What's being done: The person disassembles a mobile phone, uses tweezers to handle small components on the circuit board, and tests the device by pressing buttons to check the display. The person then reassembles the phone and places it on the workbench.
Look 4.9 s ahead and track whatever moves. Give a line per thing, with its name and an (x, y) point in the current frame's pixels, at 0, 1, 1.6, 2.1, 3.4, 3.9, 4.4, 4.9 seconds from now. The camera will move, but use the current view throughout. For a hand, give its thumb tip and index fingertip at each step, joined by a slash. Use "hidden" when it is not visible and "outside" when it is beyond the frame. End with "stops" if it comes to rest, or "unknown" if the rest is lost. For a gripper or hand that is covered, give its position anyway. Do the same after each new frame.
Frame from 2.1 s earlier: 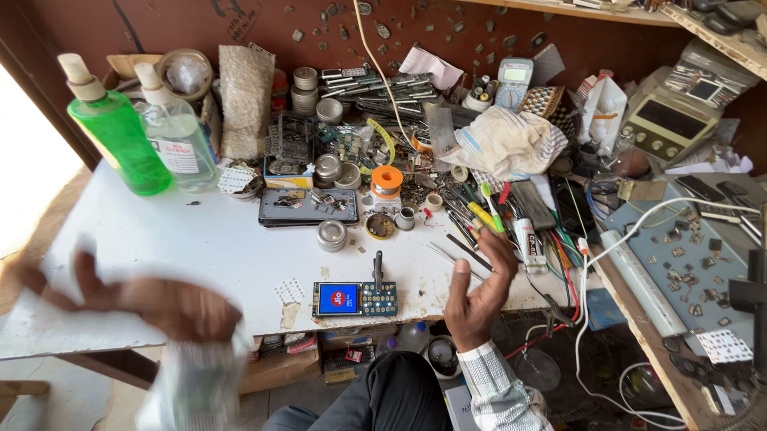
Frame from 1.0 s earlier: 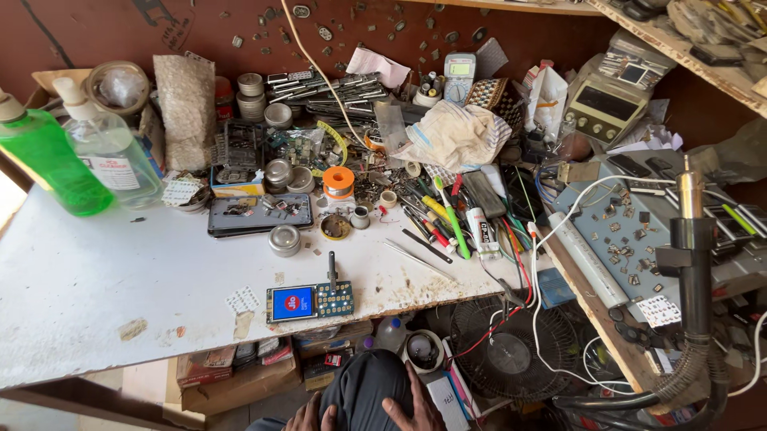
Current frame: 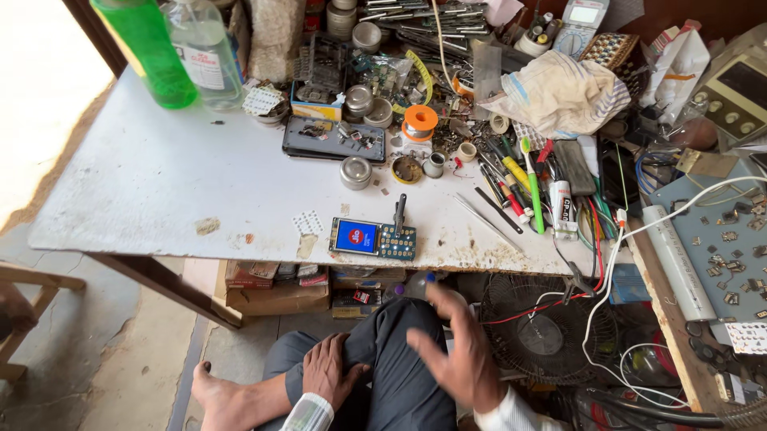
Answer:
phone circuit board with screen and keypad: (373, 239) (375, 246) (358, 245) (356, 209) (369, 177) stops
small black spring clamp: (399, 213) (408, 229) (398, 244) (396, 217) (400, 197) stops
metal tweezers: (489, 223) (489, 223) (489, 223) (489, 223) hidden (487, 194) (482, 195) (480, 194)
left hand: (373, 358)/(346, 321) (359, 305)/(355, 271) (347, 273)/(348, 235) (339, 228)/(344, 193) (351, 192)/(357, 160) (361, 201)/(358, 158) stops
right hand: (413, 337)/(436, 290) (392, 281)/(435, 228) (367, 297)/(421, 257) (425, 261)/(455, 232) (480, 192)/(480, 167) (477, 196)/(471, 184) (463, 195)/(470, 185) (460, 194)/(466, 185)

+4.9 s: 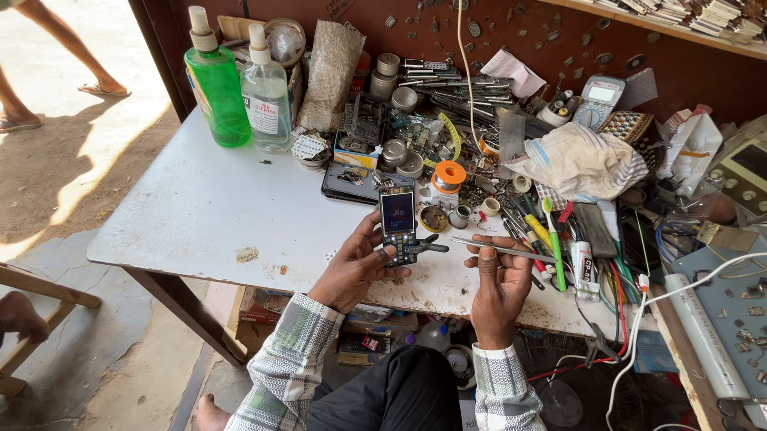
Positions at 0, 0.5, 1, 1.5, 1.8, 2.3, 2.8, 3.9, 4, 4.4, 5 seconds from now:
phone circuit board with screen and keypad: (399, 223) (400, 226) (404, 233) (409, 243) (409, 238) (407, 240) (407, 237) stops
small black spring clamp: (427, 245) (426, 250) (430, 259) (429, 271) (432, 271) (429, 267) (429, 264) (428, 258) stops
metal tweezers: (506, 250) (491, 262) (475, 274) stops
left hand: (393, 248)/(391, 208) (395, 244)/(395, 209) (395, 244)/(401, 215) (399, 252)/(407, 220) (398, 251)/(405, 218) (399, 250)/(405, 219) (398, 248)/(403, 216) stops
right hand: (488, 249)/(493, 241) (491, 244)/(483, 225) (474, 279)/(481, 236) (432, 280)/(405, 221) (428, 304)/(396, 243) (429, 280)/(414, 207) (484, 222)/(495, 204) (465, 255)/(468, 244) stops

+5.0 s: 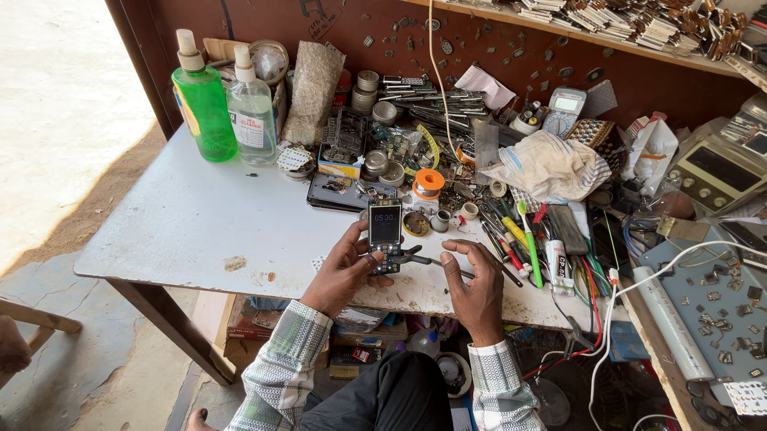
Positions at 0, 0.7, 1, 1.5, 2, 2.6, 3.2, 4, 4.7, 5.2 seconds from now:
metal tweezers: (460, 271) (460, 271) (460, 271) (460, 271) (460, 271) (460, 271) (460, 271) (460, 271) (456, 272) (513, 245)

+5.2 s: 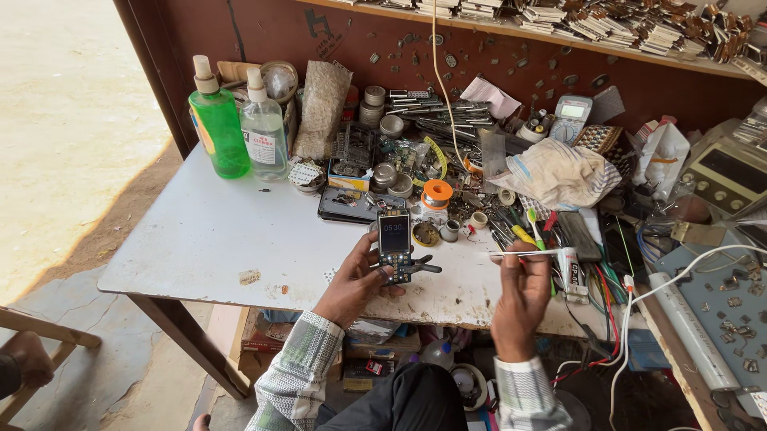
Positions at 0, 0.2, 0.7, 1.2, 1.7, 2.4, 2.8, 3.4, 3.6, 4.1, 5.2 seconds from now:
small black spring clamp: (421, 265) (420, 264) (418, 266) (418, 267) (420, 264) (421, 265) (421, 265) (421, 265) (420, 266) (421, 271) (521, 345)
metal tweezers: (527, 253) (483, 257) (435, 263) (436, 263) (457, 260) (466, 277) (483, 279) stops
right hand: (511, 256)/(513, 243) (469, 251)/(482, 247) (425, 262)/(440, 265) (425, 260)/(440, 264) (447, 258)/(462, 261) (476, 283)/(475, 275) (440, 266)/(438, 242) (437, 272)/(427, 250) (438, 274)/(428, 253) (438, 279)/(429, 262) (523, 376)/(533, 350)

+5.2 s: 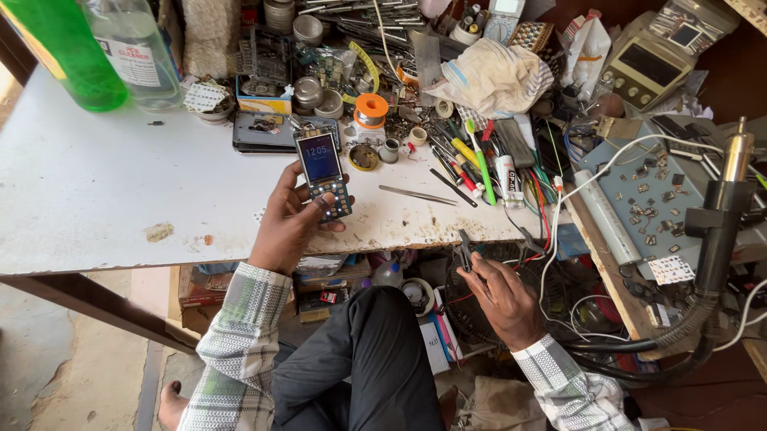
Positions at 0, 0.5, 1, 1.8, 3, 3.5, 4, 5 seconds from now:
phone circuit board with screen and keypad: (324, 174) (326, 166) (327, 171) (328, 172) (328, 171) (332, 171) (328, 168) (306, 165)
left hand: (330, 196)/(319, 162) (331, 189)/(320, 153) (332, 191)/(309, 145) (333, 191)/(307, 142) (331, 191)/(310, 149) (334, 191)/(316, 151) (350, 197)/(320, 157) (273, 164)/(304, 156)
right hand: (467, 278)/(476, 253) (418, 284)/(463, 249) (350, 176)/(345, 160) (350, 180)/(344, 172) (347, 179)/(342, 174) (350, 178)/(345, 175) (347, 176)/(343, 171) (315, 215)/(325, 158)

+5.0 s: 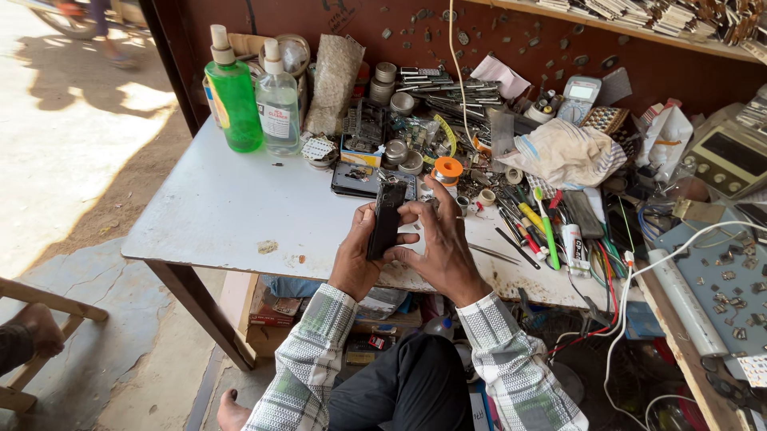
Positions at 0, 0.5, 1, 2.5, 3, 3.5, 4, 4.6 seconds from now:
phone circuit board with screen and keypad: (388, 213) (391, 218) (392, 215) (347, 215) (376, 219) (377, 219) (383, 225) (386, 229)
black phone back housing: (385, 221) (388, 226) (397, 243) (422, 243) (421, 251) (420, 260) (419, 268) (419, 268)
left hand: (363, 208)/(388, 205) (371, 207)/(390, 210) (369, 213)/(390, 213) (322, 213)/(349, 186) (352, 211)/(388, 204) (357, 213)/(391, 209) (363, 219)/(391, 213) (366, 222)/(390, 221)
right hand: (388, 257)/(405, 209) (390, 253)/(410, 224) (391, 254)/(423, 230) (427, 273)/(457, 227) (402, 238)/(411, 226) (396, 241)/(409, 231) (400, 243)/(412, 222) (401, 241)/(421, 231)

